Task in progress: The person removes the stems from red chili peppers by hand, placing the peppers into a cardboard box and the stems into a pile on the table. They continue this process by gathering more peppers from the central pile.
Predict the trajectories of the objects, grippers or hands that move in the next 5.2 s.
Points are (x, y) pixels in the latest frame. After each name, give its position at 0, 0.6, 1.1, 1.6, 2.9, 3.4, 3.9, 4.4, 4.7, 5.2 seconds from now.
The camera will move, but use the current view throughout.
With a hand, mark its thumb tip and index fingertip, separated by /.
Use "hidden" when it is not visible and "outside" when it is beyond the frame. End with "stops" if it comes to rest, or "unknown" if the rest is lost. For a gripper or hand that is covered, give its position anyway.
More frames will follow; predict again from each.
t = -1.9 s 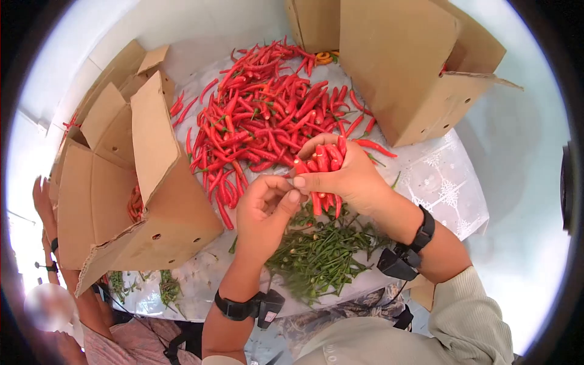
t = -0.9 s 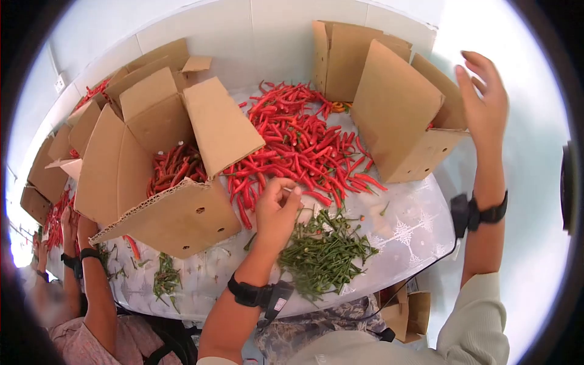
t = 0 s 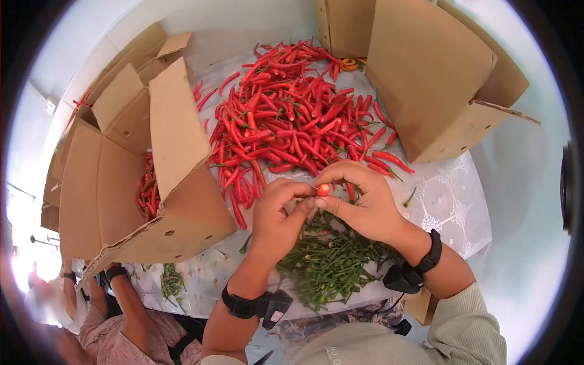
bunch of red chili peppers: (324, 191) (352, 198) (336, 194) (337, 193) (376, 135) (338, 189) (333, 203) (380, 124) (371, 128) (358, 135)
left hand: (314, 200)/(311, 192) (313, 200)/(310, 195) (309, 197)/(302, 189) (309, 198)/(303, 196) (312, 196)/(298, 174) (307, 196)/(301, 191) (306, 207)/(303, 204) (320, 212)/(315, 197) (281, 188)/(261, 167) (283, 181)/(260, 158)
right hand: (320, 203)/(321, 184) (357, 202)/(347, 196) (317, 198)/(315, 191) (316, 207)/(320, 193) (356, 136)/(365, 129) (315, 202)/(318, 187) (316, 216)/(316, 208) (372, 124)/(378, 119) (379, 124)/(375, 116) (341, 140)/(347, 136)

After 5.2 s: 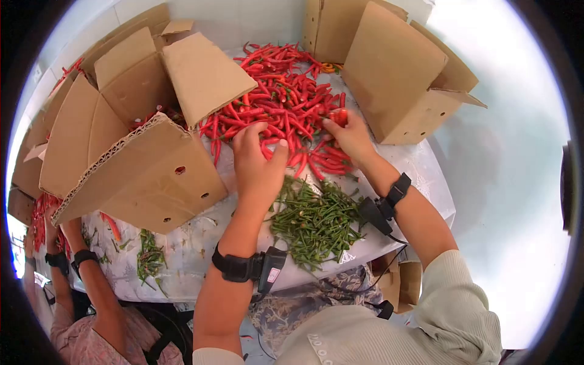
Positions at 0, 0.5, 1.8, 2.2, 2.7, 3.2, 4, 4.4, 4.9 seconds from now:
bunch of red chili peppers: (339, 118) (357, 140) (333, 144) (345, 134) (325, 163) (313, 152) (333, 145) (351, 130) (326, 153)
left hand: (280, 144)/(261, 124) (257, 147)/(249, 135) (307, 165)/(302, 155) (295, 149)/(289, 148) (301, 160)/(297, 152) (269, 142)/(264, 135) (294, 150)/(289, 145) (309, 154)/(303, 150) (305, 159)/(302, 153)
right hand: (324, 120)/(329, 119) (347, 155)/(354, 140) (317, 156)/(317, 149) (325, 143)/(324, 133) (319, 161)/(313, 149) (308, 155)/(320, 148) (322, 158)/(331, 157) (330, 121)/(330, 128) (316, 161)/(322, 148)

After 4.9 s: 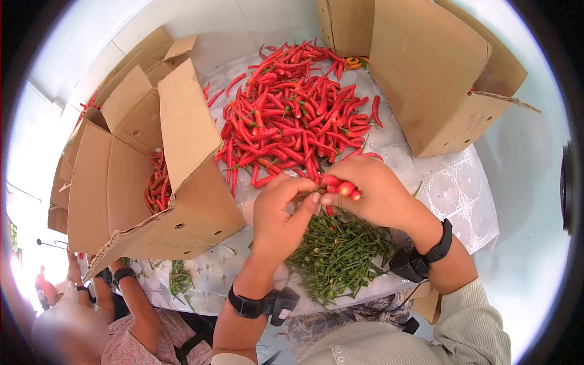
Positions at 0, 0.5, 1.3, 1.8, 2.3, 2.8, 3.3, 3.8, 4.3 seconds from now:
bunch of red chili peppers: (340, 187) (340, 196) (357, 169) (363, 155) (350, 174) (344, 190) (376, 150) (356, 161) (372, 153)
left hand: (316, 195)/(313, 188) (319, 204)/(314, 202) (306, 195)/(299, 196) (308, 201)/(303, 198) (316, 190)/(307, 182) (316, 200)/(312, 195) (290, 192)/(284, 183) (311, 194)/(302, 183) (307, 199)/(295, 193)
right hand: (328, 198)/(336, 181) (327, 218)/(335, 197) (334, 192)/(342, 178) (337, 166)/(350, 166) (324, 190)/(330, 183) (322, 213)/(327, 205) (353, 141)/(356, 140) (334, 170)/(338, 160) (365, 126)/(352, 127)

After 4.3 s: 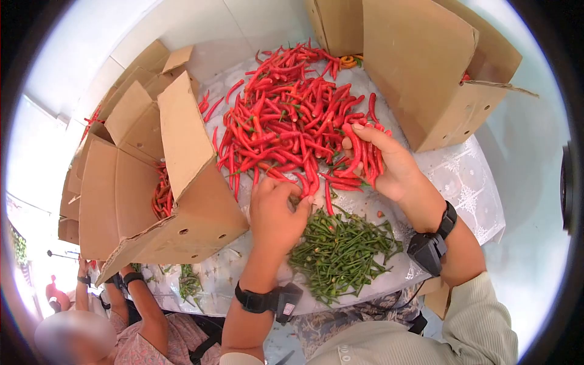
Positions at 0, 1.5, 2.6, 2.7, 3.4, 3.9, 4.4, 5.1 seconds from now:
bunch of red chili peppers: (367, 151) (349, 163) (349, 165) (347, 166) (443, 163) hidden hidden hidden
left hand: (307, 200)/(295, 195) (306, 199)/(300, 192) (313, 194)/(304, 190) (317, 196)/(309, 192) (286, 183)/(278, 180) (292, 189)/(286, 185) (278, 179)/(266, 172) (291, 184)/(276, 173)
right hand: (358, 125)/(346, 126) (332, 183)/(332, 160) (332, 167)/(330, 146) (328, 172)/(327, 147) (392, 185)/(417, 121) unknown

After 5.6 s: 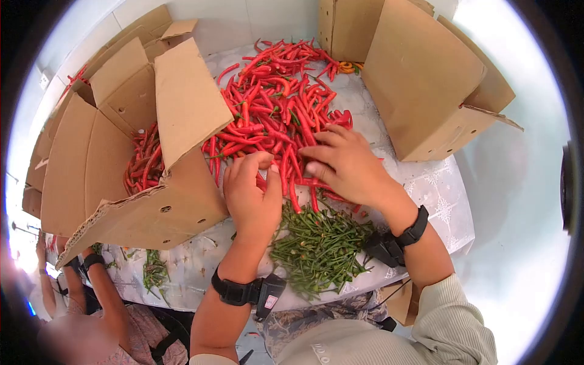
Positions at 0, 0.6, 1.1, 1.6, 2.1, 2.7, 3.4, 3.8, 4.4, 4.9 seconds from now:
bunch of red chili peppers: hidden (369, 130) (334, 181) (312, 188) (353, 141) (347, 148) (322, 184) (327, 177) (357, 165) (347, 190)
left hand: (272, 169)/(268, 160) (274, 171)/(271, 160) (272, 168)/(268, 160) (281, 176)/(273, 177) (299, 191)/(293, 181) (286, 186)/(272, 179) (303, 189)/(301, 176) (301, 177)/(289, 155) (305, 183)/(300, 174) (302, 183)/(299, 178)
right hand: (319, 165)/(310, 145) (354, 141)/(356, 126) (334, 184)/(334, 171) (318, 193)/(321, 182) (336, 149)/(341, 143) (330, 159)/(336, 153) (332, 176)/(327, 166) (333, 183)/(331, 162) (364, 169)/(349, 154) (366, 189)/(345, 178)

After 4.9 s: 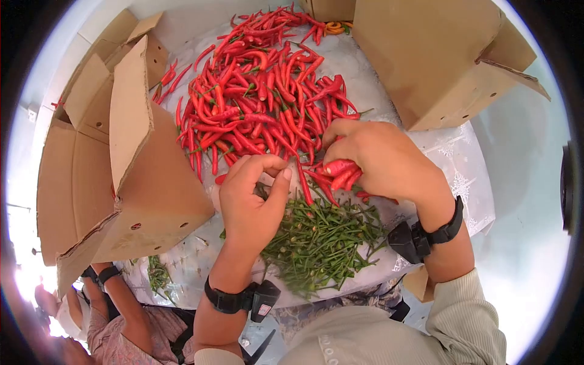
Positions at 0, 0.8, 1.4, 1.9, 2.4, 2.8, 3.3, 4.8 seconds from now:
bunch of red chili peppers: (340, 173) (339, 151) (368, 146) (331, 162) (334, 171) (351, 146) (330, 166) hidden
left hand: (284, 172)/(279, 166) (286, 170)/(280, 167) (288, 170)/(282, 166) (299, 184)/(287, 170) (300, 189)/(288, 184) (296, 187)/(288, 188) (288, 178)/(281, 187) (310, 190)/(309, 183)
right hand: (365, 171)/(336, 159) (352, 147)/(341, 136) (385, 144)/(375, 135) (314, 191)/(314, 170) (309, 197)/(306, 177) (327, 179)/(328, 157) (334, 180)/(340, 163) unknown

